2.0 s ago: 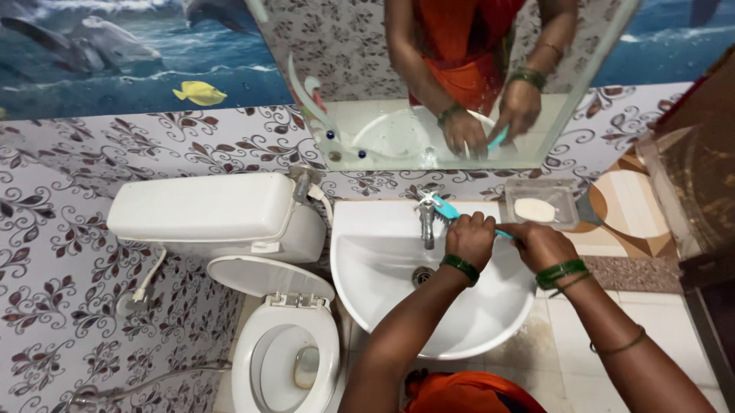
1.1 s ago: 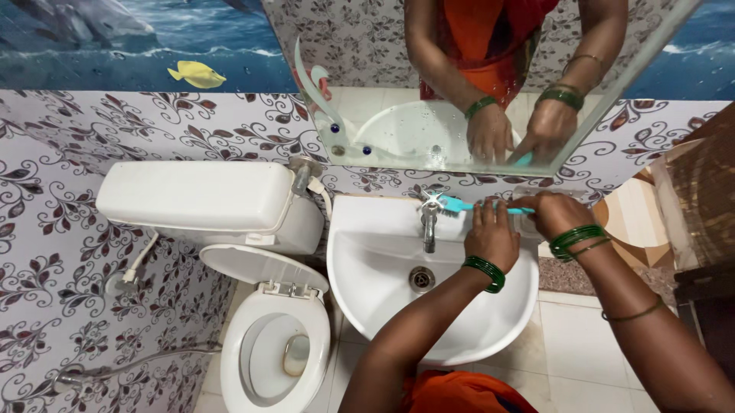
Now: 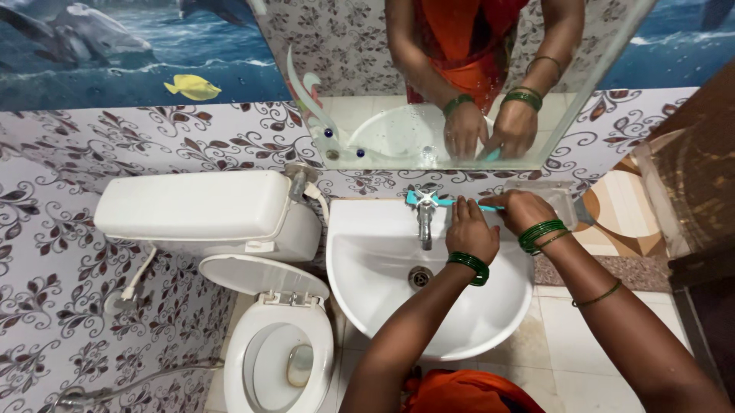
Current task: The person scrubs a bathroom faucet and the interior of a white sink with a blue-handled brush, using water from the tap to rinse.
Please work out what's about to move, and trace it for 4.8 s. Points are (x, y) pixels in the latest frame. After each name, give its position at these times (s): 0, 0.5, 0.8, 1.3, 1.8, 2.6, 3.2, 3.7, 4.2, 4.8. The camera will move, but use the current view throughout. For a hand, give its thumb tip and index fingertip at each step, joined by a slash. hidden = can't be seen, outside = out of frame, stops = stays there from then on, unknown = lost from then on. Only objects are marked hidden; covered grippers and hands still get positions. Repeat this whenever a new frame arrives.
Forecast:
turquoise scrub brush: (454, 203) (465, 216) (469, 224) (461, 234) (511, 239) (514, 241) (506, 236) (532, 250) (555, 273) (559, 295)
left hand: (496, 230)/(470, 199) (495, 239)/(476, 210) (496, 251)/(488, 231) (468, 255)/(472, 239) (513, 272)/(524, 251) (517, 274)/(528, 252) (508, 266)/(517, 245) (526, 270)/(539, 250) (553, 304)/(567, 284) (573, 334)/(574, 312)
right hand: (504, 214)/(484, 202) (502, 232)/(485, 216) (503, 252)/(490, 238) (476, 268)/(472, 252) (519, 281)/(520, 262) (522, 280)/(524, 262) (513, 275)/(512, 264) (532, 282)/(536, 272) (562, 325)/(561, 294) (577, 353)/(577, 332)

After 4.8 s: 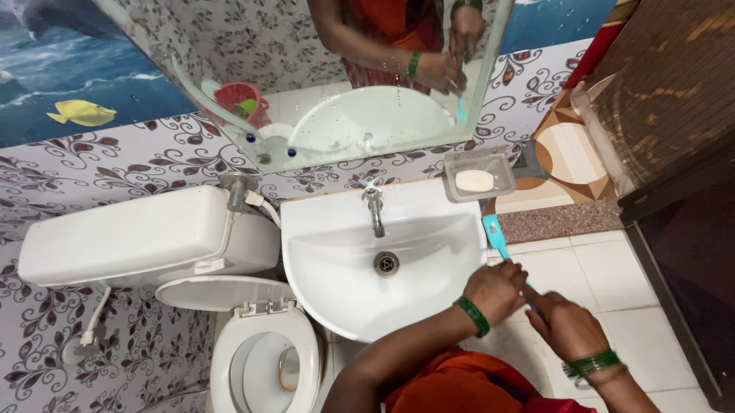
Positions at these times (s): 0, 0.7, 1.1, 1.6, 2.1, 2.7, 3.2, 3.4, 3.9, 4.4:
turquoise scrub brush: (508, 260) (523, 274) (514, 246) (524, 311) (533, 316) (406, 330) (333, 318) (316, 307) (341, 307) (315, 276)
left hand: (523, 296)/(523, 275) (541, 312)/(535, 295) (541, 280)/(531, 263) (560, 342)/(540, 322) (573, 345)/(547, 325) (438, 337)/(415, 329) (366, 324)/(346, 321) (349, 311)/(332, 309) (366, 313)/(352, 311) (332, 285)/(328, 282)
right hand: (529, 313)/(528, 293) (561, 325)/(550, 299) (553, 291)/(543, 268) (572, 353)/(566, 335) (593, 347)/(571, 323) (446, 330)/(425, 320) (370, 319)/(359, 308) (353, 311)/(341, 297) (375, 311)/(363, 295) (343, 293)/(337, 277)

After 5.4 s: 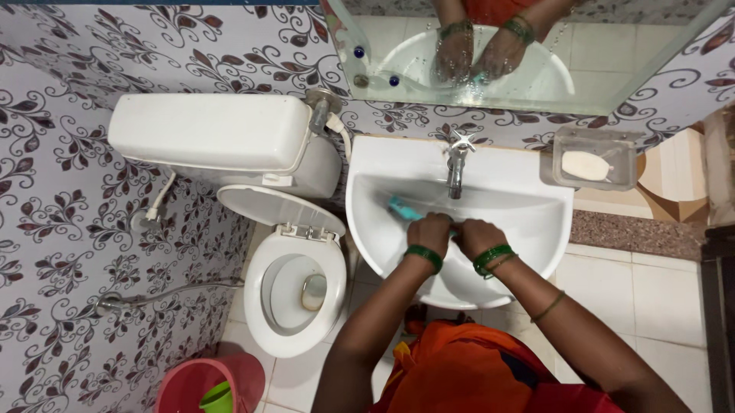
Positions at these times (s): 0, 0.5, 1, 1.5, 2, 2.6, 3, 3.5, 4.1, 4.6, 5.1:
turquoise scrub brush: (434, 225) (512, 245) (456, 265) (473, 274) (507, 270) (460, 270) (490, 250) (455, 276) (468, 231) (454, 257) (452, 276)
left hand: (442, 231)/(441, 230) (528, 264)/(522, 252) (474, 282)/(465, 272) (497, 296)/(477, 279) (535, 287)/(516, 275) (482, 291)/(465, 275) (510, 269)/(499, 259) (486, 320)/(467, 272) (491, 290)/(477, 250) (484, 289)/(468, 255) (470, 291)/(462, 284)
right hand: (455, 240)/(449, 233) (541, 263)/(538, 267) (478, 284)/(472, 269) (499, 291)/(486, 277) (536, 287)/(526, 278) (488, 290)/(477, 274) (514, 269)/(514, 270) (484, 295)/(473, 279) (489, 245)/(477, 232) (478, 276)/(477, 273) (496, 304)/(488, 285)

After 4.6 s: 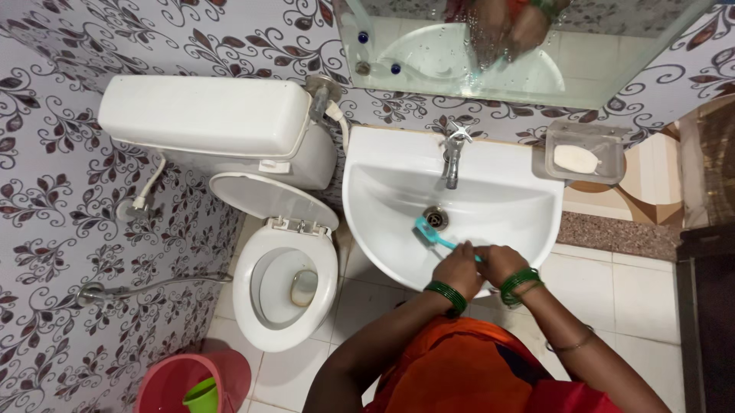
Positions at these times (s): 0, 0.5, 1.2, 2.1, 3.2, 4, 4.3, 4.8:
turquoise scrub brush: (452, 245) (452, 263) (469, 264) (441, 230) (492, 247) (472, 275) (431, 254) (433, 268)
left hand: (482, 277)/(467, 244) (469, 278)/(461, 271) (498, 282)/(488, 268) (442, 245)/(434, 241) (499, 262)/(493, 250) (500, 289)/(495, 281) (446, 266)/(446, 255) (445, 278)/(446, 272)
right hand: (476, 265)/(474, 262) (495, 290)/(487, 272) (508, 284)/(495, 265) (448, 245)/(444, 236) (506, 267)/(506, 252) (512, 280)/(496, 278) (459, 259)/(446, 257) (461, 269)/(457, 276)

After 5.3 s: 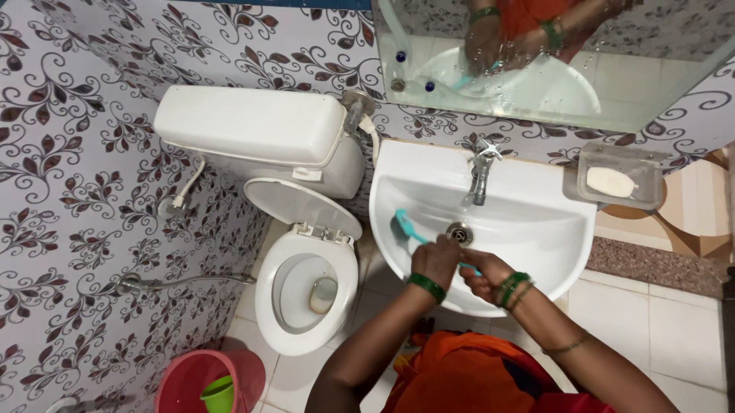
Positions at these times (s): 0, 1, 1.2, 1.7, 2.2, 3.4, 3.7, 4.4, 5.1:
turquoise scrub brush: (435, 248) (426, 186) (435, 206) (459, 196) (466, 191) (539, 244) (522, 198) (562, 209) (618, 230)
left hand: (451, 257)/(449, 250) (435, 207)/(435, 193) (445, 233)/(445, 215) (463, 229)/(463, 211) (471, 224)/(472, 207) (548, 272)/(551, 261) (534, 233)/(535, 214) (566, 242)/(574, 230) (608, 262)/(617, 246)
right hand: (466, 250)/(451, 256) (440, 213)/(441, 190) (452, 244)/(452, 221) (467, 238)/(472, 213) (472, 234)/(477, 206) (549, 290)/(550, 263) (531, 237)/(531, 214) (566, 250)/(571, 226) (607, 264)/(619, 239)

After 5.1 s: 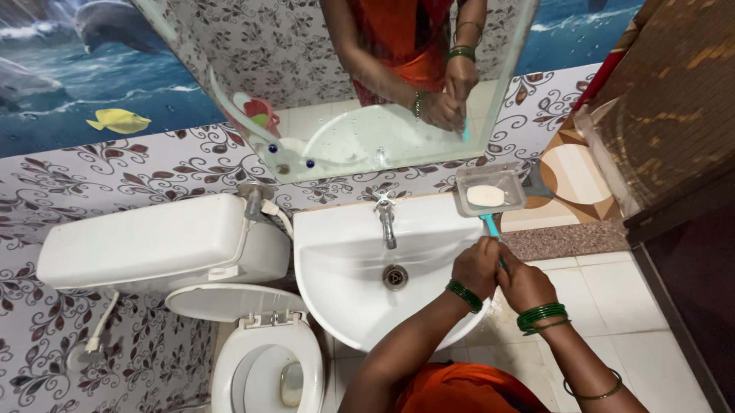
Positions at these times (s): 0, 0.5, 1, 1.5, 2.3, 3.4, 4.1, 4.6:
turquoise scrub brush: (494, 234) (491, 237) (504, 270) (484, 262) (478, 254) (416, 266) (326, 264) (312, 259)
left hand: (497, 263)/(497, 248) (494, 260)/(492, 246) (516, 305)/(513, 293) (491, 283)/(481, 272) (495, 269)/(482, 258) (442, 291)/(426, 272) (361, 292)/(339, 269) (339, 289)/(323, 267)
right hand: (497, 266)/(498, 241) (496, 271)/(497, 244) (522, 319)/(520, 285) (492, 289)/(480, 273) (493, 282)/(482, 261) (436, 273)/(432, 265) (355, 279)/(350, 265) (340, 277)/(336, 259)

